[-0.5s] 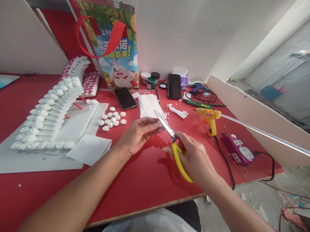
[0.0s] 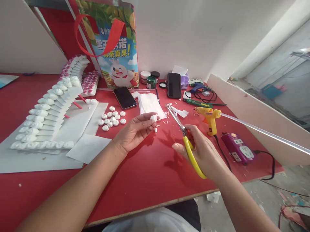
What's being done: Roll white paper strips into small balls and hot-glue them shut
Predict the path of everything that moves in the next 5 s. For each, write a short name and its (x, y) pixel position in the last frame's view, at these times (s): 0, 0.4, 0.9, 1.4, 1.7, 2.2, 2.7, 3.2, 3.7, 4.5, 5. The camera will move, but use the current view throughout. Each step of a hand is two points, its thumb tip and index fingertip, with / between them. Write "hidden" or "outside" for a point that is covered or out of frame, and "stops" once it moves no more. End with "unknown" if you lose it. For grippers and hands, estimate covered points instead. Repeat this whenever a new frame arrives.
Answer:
yellow-handled scissors: (185, 132) (174, 137) (173, 136) (179, 134) (185, 132) (173, 135) (173, 135) (178, 132) (180, 126) (180, 121) (180, 121)
small white paper ball: (154, 118) (155, 119) (154, 119) (154, 120) (153, 119) (154, 120) (152, 119) (155, 120) (150, 115) (148, 115) (147, 113)
left hand: (154, 122)/(154, 115) (154, 121)/(153, 117) (156, 122)/(155, 119) (155, 121)/(154, 116) (154, 121)/(153, 115) (155, 120)/(153, 117) (156, 121)/(153, 118) (156, 121)/(154, 118) (150, 117)/(148, 111) (152, 114)/(149, 115) (149, 114)/(148, 111)
right hand: (171, 143)/(182, 133) (160, 153)/(172, 135) (161, 147)/(170, 136) (168, 139)/(176, 136) (172, 137)/(182, 130) (164, 145)/(172, 131) (164, 143)/(171, 130) (171, 137)/(177, 131) (177, 125)/(181, 124) (149, 118)/(148, 120) (146, 115)/(147, 114)

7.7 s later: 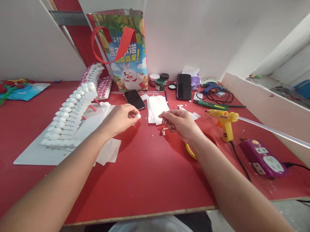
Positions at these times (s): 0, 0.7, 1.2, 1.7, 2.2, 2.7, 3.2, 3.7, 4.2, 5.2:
white paper sheet: (158, 108) (158, 108) (158, 107) (186, 94) (156, 128) (157, 127) (160, 128) (163, 135) (162, 135) (164, 141)
left hand: (138, 116)/(138, 117) (135, 119)/(136, 122) (149, 112)/(148, 112) (142, 105)/(145, 107) (152, 121)/(150, 111) (151, 119)/(148, 124) (142, 116)/(148, 114) (154, 127)/(155, 120) (152, 123)/(155, 121) (153, 126)/(153, 132)
right hand: (163, 112)/(161, 118) (165, 123)/(157, 112) (163, 121)/(163, 124) (199, 93)/(200, 97) (177, 94)/(170, 112) (159, 122)/(163, 118) (166, 115)/(162, 114) (169, 120)/(164, 123) (156, 125)/(159, 126) (153, 130)/(158, 134)

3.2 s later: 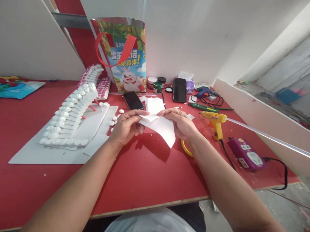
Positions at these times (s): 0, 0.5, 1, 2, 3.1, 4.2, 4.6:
white paper sheet: (160, 127) (163, 133) (161, 133) (163, 138) (170, 140) (176, 140) (176, 140)
left hand: (142, 117)/(147, 115) (154, 126)/(154, 121) (151, 123)/(153, 121) (153, 126)/(152, 131) (152, 129)/(153, 126) (154, 128)/(153, 130) (155, 129)/(156, 127)
right hand: (164, 116)/(160, 115) (167, 120)/(163, 123) (155, 125)/(158, 126) (152, 129)/(156, 133) (160, 114)/(154, 121) (153, 130)/(156, 133) (154, 128)/(158, 132)

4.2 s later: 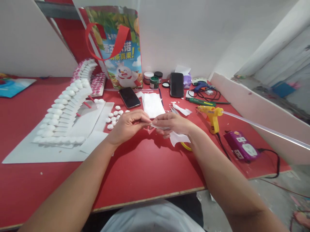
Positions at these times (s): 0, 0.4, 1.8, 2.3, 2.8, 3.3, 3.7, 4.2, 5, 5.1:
white paper sheet: (172, 133) (173, 133) (175, 137) (176, 134) (150, 120) (150, 120) (146, 121) (150, 120) (168, 133) (169, 136)
left hand: (151, 123)/(150, 125) (152, 124)/(153, 122) (155, 124)/(150, 122) (150, 123)/(153, 125) (149, 118)/(149, 124) (151, 124)/(146, 130) (150, 122)/(146, 128) stops

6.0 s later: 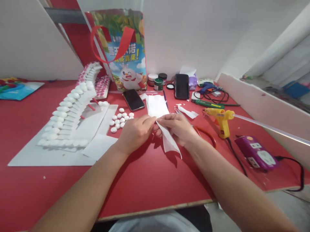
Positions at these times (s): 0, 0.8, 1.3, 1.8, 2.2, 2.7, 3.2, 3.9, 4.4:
left hand: (153, 123)/(155, 125) (153, 121)/(153, 126) (154, 121)/(152, 126) (153, 122)/(153, 127) (152, 121)/(152, 126) (153, 122)/(156, 125) (156, 123)/(156, 120) (154, 123)/(159, 118) (157, 122)/(161, 120)

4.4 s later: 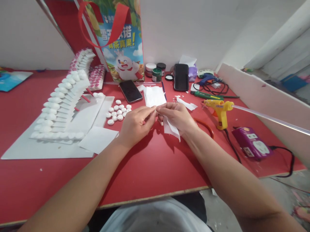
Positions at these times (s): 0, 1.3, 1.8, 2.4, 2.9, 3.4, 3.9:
left hand: (155, 112)/(160, 110) (154, 111)/(154, 110) (154, 110)/(153, 109) (156, 112)/(154, 111) (153, 110)/(157, 111) (154, 109)/(157, 111) (153, 109)/(156, 108)
right hand: (155, 110)/(158, 113) (153, 111)/(156, 113) (153, 109)/(159, 112) (153, 113)/(157, 115) (154, 111)/(157, 112) (154, 107)/(157, 113) (154, 103)/(152, 112)

